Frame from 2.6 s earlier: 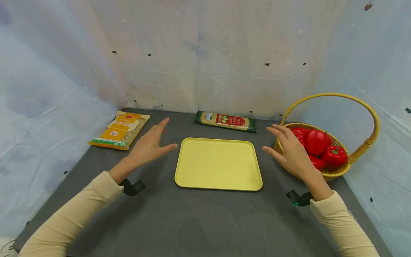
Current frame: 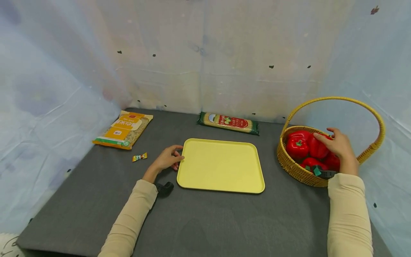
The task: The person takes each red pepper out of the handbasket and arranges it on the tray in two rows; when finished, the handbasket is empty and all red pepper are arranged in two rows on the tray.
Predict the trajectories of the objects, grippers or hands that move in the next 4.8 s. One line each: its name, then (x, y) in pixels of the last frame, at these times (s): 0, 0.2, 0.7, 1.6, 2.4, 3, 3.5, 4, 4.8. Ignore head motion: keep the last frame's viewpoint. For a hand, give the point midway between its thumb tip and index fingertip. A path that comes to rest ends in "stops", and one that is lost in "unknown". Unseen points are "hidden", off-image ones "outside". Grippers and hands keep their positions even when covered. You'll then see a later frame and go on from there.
red bell pepper: (319, 146) (319, 146) (320, 146) (317, 137) (283, 127) (247, 125) (225, 130) (211, 134) (200, 139)
right hand: (322, 130) (322, 132) (322, 137) (324, 130) (287, 124) (250, 124) (226, 127) (212, 132) (200, 136)

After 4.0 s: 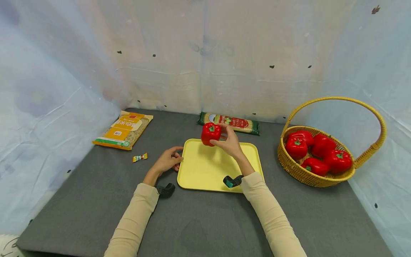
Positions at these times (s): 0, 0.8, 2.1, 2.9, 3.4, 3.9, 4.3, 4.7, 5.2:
red bell pepper: (211, 134) (200, 139) stops
right hand: (212, 132) (201, 137) (200, 135) (205, 133) (217, 132) (237, 131) (259, 128) (283, 126) (296, 124)

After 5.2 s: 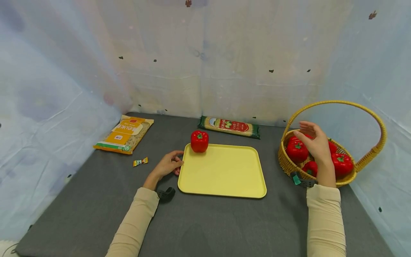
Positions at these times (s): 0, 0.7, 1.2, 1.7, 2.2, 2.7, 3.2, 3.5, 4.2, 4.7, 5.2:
red bell pepper: (297, 151) (297, 151) (297, 151) (297, 151) (299, 151) (299, 152) (298, 152) (299, 151) (301, 138) (279, 136) (255, 134)
right hand: (296, 128) (302, 132) (302, 137) (298, 143) (296, 146) (295, 147) (295, 148) (299, 146) (305, 132) (281, 131) (255, 130)

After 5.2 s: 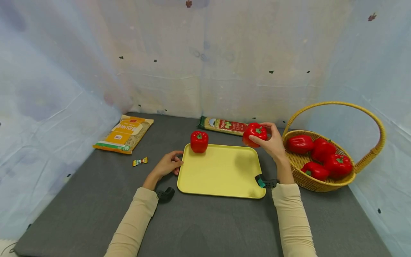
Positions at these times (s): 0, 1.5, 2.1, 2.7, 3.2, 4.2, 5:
red bell pepper: (255, 135) (226, 145) stops
right hand: (255, 130) (223, 138) (222, 138) (221, 138) (225, 137) (261, 135) (302, 128)

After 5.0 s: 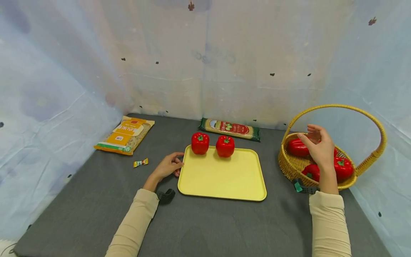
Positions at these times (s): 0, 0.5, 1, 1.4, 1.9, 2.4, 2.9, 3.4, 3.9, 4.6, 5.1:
red bell pepper: (323, 153) (323, 153) (323, 153) (323, 153) (323, 153) (323, 153) (323, 152) (323, 152) (324, 150) (321, 137) (308, 135)
right hand: (303, 130) (325, 125) (331, 131) (332, 136) (333, 140) (331, 143) (327, 147) (326, 149) (325, 148) (326, 135) (312, 136)

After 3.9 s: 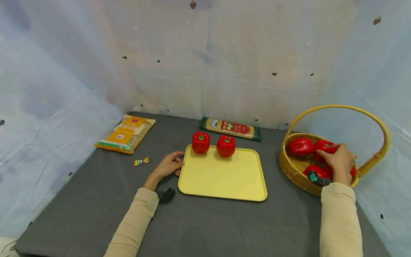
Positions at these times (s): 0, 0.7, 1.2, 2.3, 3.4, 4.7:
red bell pepper: (326, 151) (323, 138) (310, 136) (266, 141) (252, 149) (252, 149)
right hand: (327, 149) (329, 136) (314, 136) (270, 141) (256, 148) (257, 146)

